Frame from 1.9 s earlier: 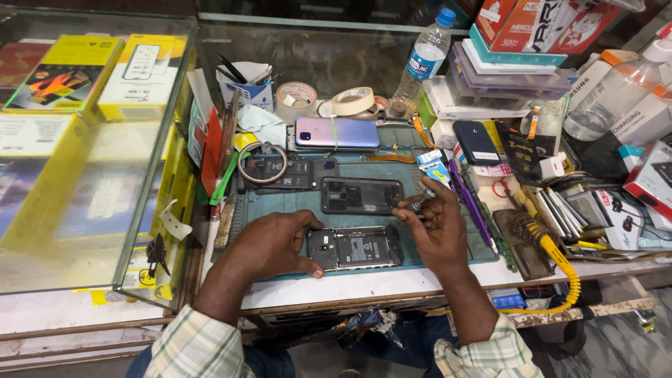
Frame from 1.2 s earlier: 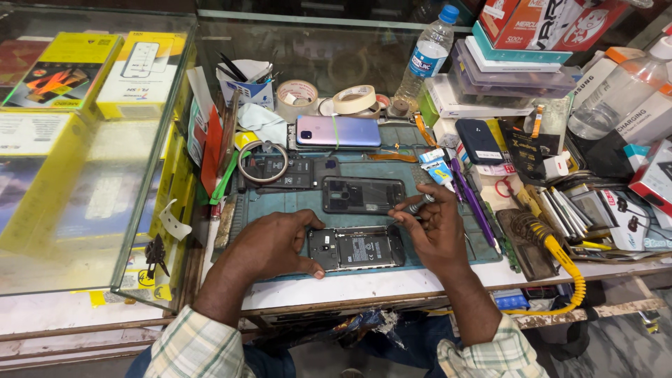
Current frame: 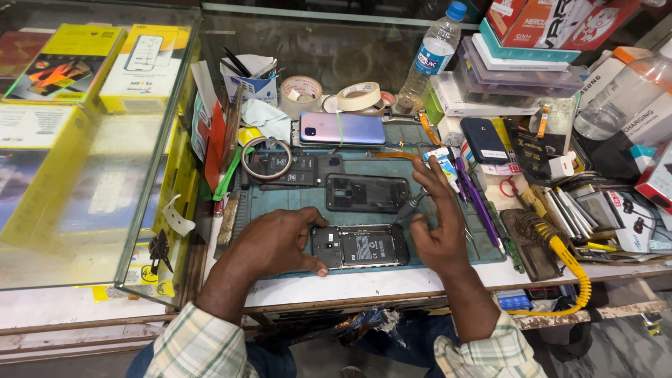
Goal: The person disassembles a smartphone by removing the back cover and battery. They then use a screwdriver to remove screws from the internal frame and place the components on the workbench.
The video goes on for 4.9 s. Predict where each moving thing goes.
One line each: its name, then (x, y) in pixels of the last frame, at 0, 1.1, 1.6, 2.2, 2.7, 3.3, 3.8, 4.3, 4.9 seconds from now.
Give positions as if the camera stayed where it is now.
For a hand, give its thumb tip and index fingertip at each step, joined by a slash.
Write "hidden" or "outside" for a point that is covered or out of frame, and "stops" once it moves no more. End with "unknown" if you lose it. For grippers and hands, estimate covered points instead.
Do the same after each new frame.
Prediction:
small grey precision screwdriver: (413, 204) (413, 203) (413, 202) (429, 194) (435, 186) (418, 212) stops
right hand: (414, 215)/(415, 173) (418, 215)/(415, 176) (400, 213)/(419, 171) (418, 198)/(428, 180) (427, 184)/(430, 179) (404, 218)/(410, 207) (400, 221)/(402, 203) (403, 227)/(411, 194) (416, 229)/(411, 193)

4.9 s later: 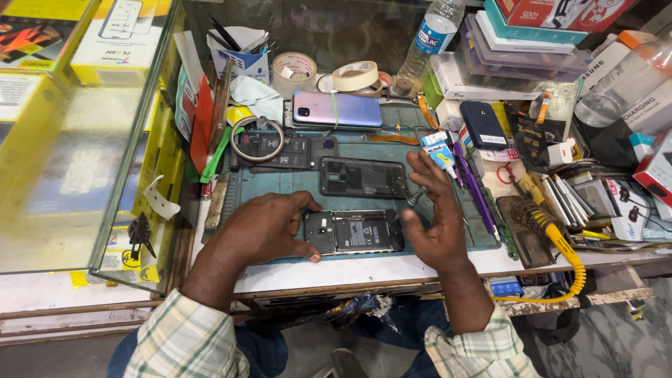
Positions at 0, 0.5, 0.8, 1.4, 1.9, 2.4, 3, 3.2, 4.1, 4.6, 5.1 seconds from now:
small grey precision screwdriver: (413, 200) (413, 199) (412, 198) (414, 199) (414, 198) (418, 193) (434, 176) (433, 174) (446, 183) (441, 186) (446, 189)
left hand: (312, 265)/(314, 211) (313, 266)/(313, 211) (312, 265)/(314, 211) (313, 266)/(313, 211) (312, 267)/(312, 211) (312, 267)/(312, 212) (312, 267)/(312, 213) (312, 267)/(312, 214) (342, 269)/(352, 204) outside/(382, 349) outside
right hand: (411, 215)/(409, 177) (409, 209)/(413, 169) (414, 213)/(412, 169) (412, 210)/(415, 167) (411, 209)/(417, 167) (408, 201)/(442, 151) (427, 172)/(431, 169) (427, 169)/(430, 167) (436, 186)/(443, 177) (429, 184)/(437, 182) (428, 190)/(436, 188)

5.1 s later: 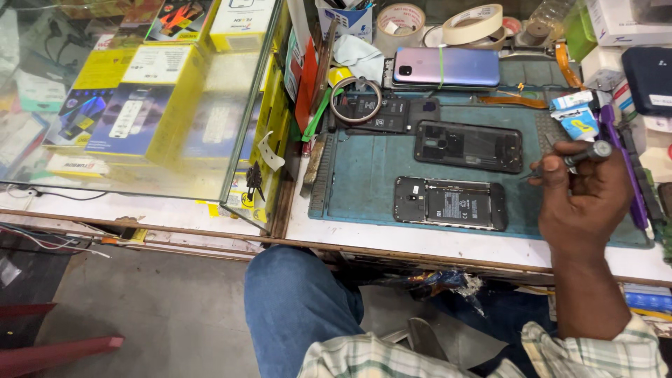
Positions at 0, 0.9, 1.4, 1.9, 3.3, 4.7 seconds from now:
small grey precision screwdriver: (572, 161) (580, 191) (589, 186) (586, 187) (493, 157) (459, 164)
left hand: outside/(445, 362) (438, 229)/(425, 169) (435, 234)/(430, 169) (436, 235)/(429, 172) (400, 188)/(399, 168) (404, 204)/(406, 173)
right hand: (546, 161)/(558, 159) (555, 195)/(567, 177) (567, 189)/(578, 171) (562, 190)/(577, 171) (475, 170)/(511, 119) (438, 173)/(454, 139)

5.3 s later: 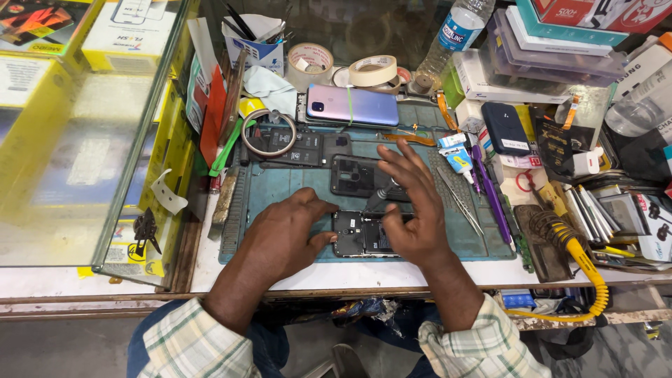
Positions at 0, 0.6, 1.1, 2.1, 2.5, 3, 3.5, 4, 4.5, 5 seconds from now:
small grey precision screwdriver: (382, 194) (379, 191) (376, 193) (378, 193) (380, 193) (423, 173) (452, 168) (460, 168) (392, 216) (379, 226)
right hand: (381, 206)/(380, 166) (383, 204)/(380, 157) (385, 205)/(377, 158) (384, 203)/(378, 158) (372, 202)/(382, 159) (408, 181)/(445, 140) (446, 166)/(451, 163) (455, 165)/(461, 163) (376, 229)/(395, 182) (364, 243)/(373, 199)

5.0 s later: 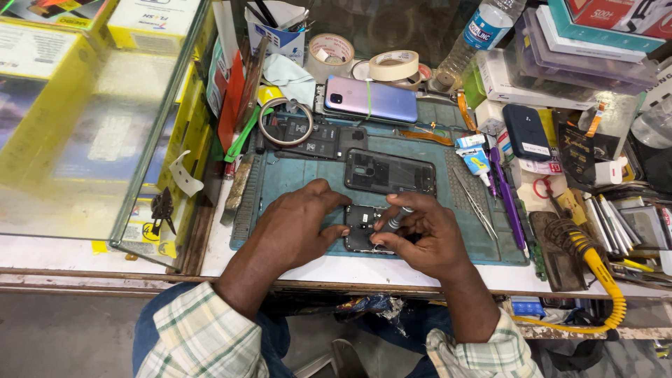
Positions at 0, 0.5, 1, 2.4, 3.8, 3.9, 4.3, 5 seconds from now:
small grey precision screwdriver: (395, 223) (397, 232) (397, 230) (399, 226) (401, 230) (400, 232) (397, 240) (407, 228)
left hand: (344, 235)/(345, 203) (345, 235)/(346, 203) (353, 260)/(351, 202) (354, 257)/(353, 200) (358, 258)/(356, 199) stops
right hand: (378, 240)/(390, 195) (385, 248)/(392, 212) (378, 248)/(391, 206) (394, 236)/(397, 196) (391, 242)/(400, 199) (390, 243)/(397, 200) (393, 249)/(392, 209) (404, 239)/(406, 199)

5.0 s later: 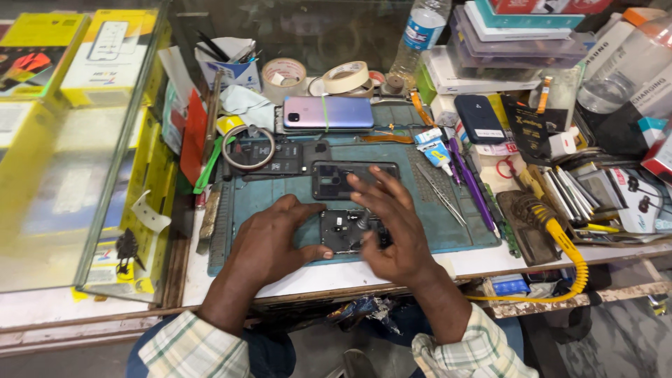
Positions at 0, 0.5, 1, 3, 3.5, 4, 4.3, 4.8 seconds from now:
small grey precision screwdriver: (363, 223) (362, 225) (361, 225) (407, 165) (407, 166) (425, 160) (417, 158) (418, 156)
right hand: (365, 234)/(355, 196) (349, 239)/(355, 197) (355, 238)/(358, 193) (394, 173)/(402, 161) (393, 174)/(402, 160) (414, 160)/(424, 150) (404, 162)/(412, 152) (406, 160)/(413, 150)

